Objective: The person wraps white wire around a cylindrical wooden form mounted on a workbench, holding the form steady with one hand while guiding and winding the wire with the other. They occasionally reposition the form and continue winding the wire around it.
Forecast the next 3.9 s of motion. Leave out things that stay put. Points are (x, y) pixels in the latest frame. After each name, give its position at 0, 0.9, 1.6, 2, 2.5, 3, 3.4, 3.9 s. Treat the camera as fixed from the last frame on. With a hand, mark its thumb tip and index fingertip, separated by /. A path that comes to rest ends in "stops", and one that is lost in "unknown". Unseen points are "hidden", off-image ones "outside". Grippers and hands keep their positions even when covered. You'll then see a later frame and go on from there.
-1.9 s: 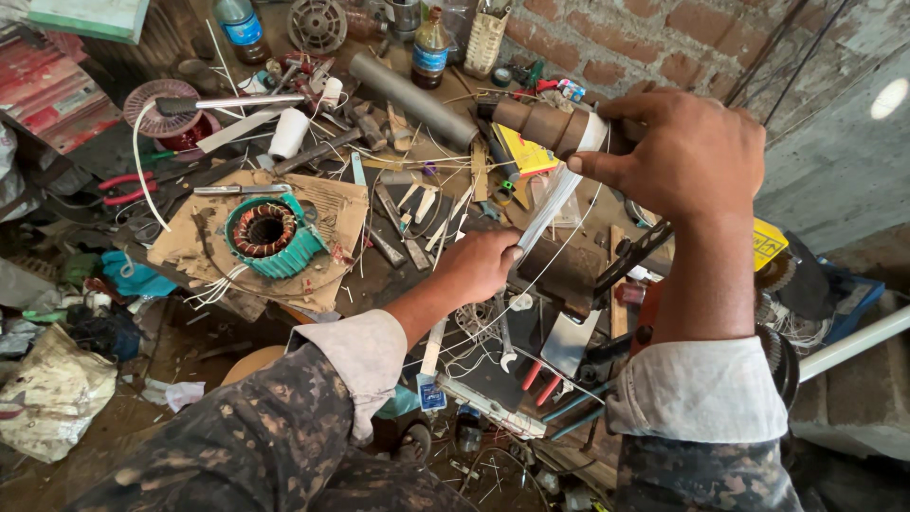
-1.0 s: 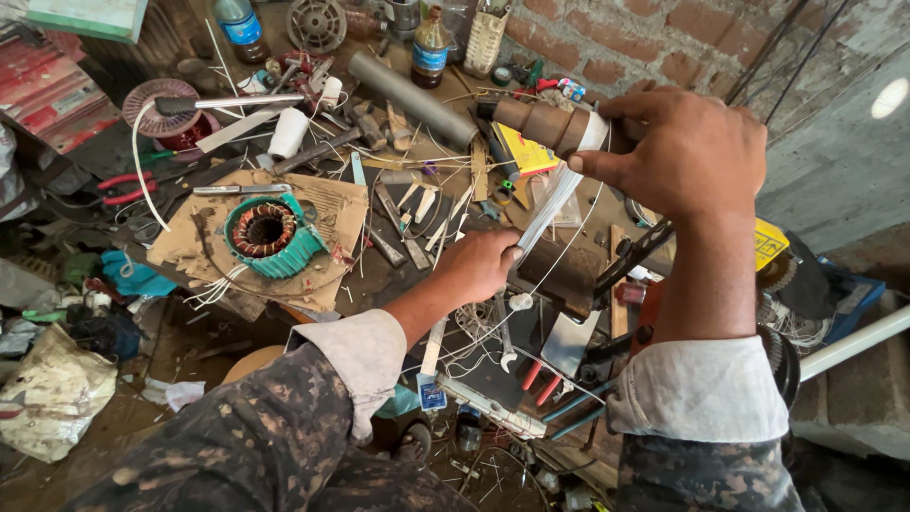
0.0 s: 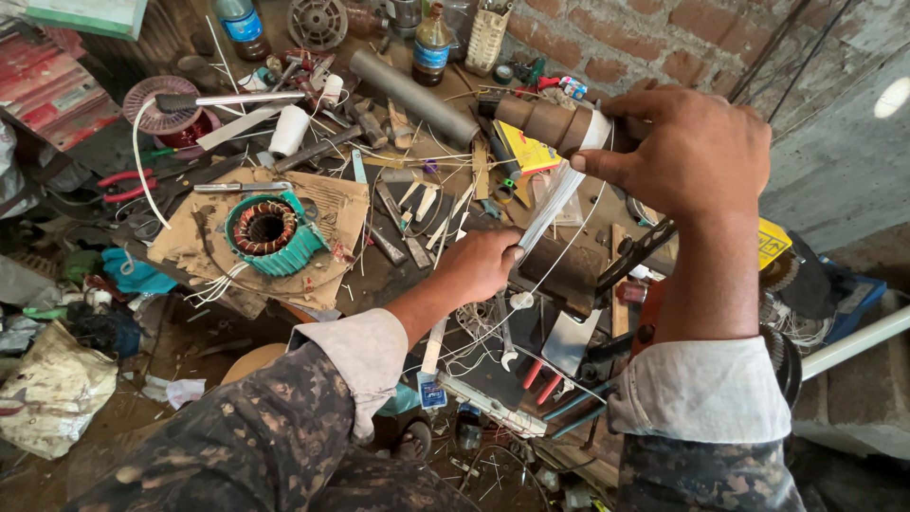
left hand: (520, 252)/(522, 247) (517, 257)/(517, 254) (516, 261)/(518, 248) (549, 248)/(529, 233) (544, 235)/(537, 229) (540, 237)/(537, 230) (538, 240)/(535, 230) (534, 245)/(528, 235)

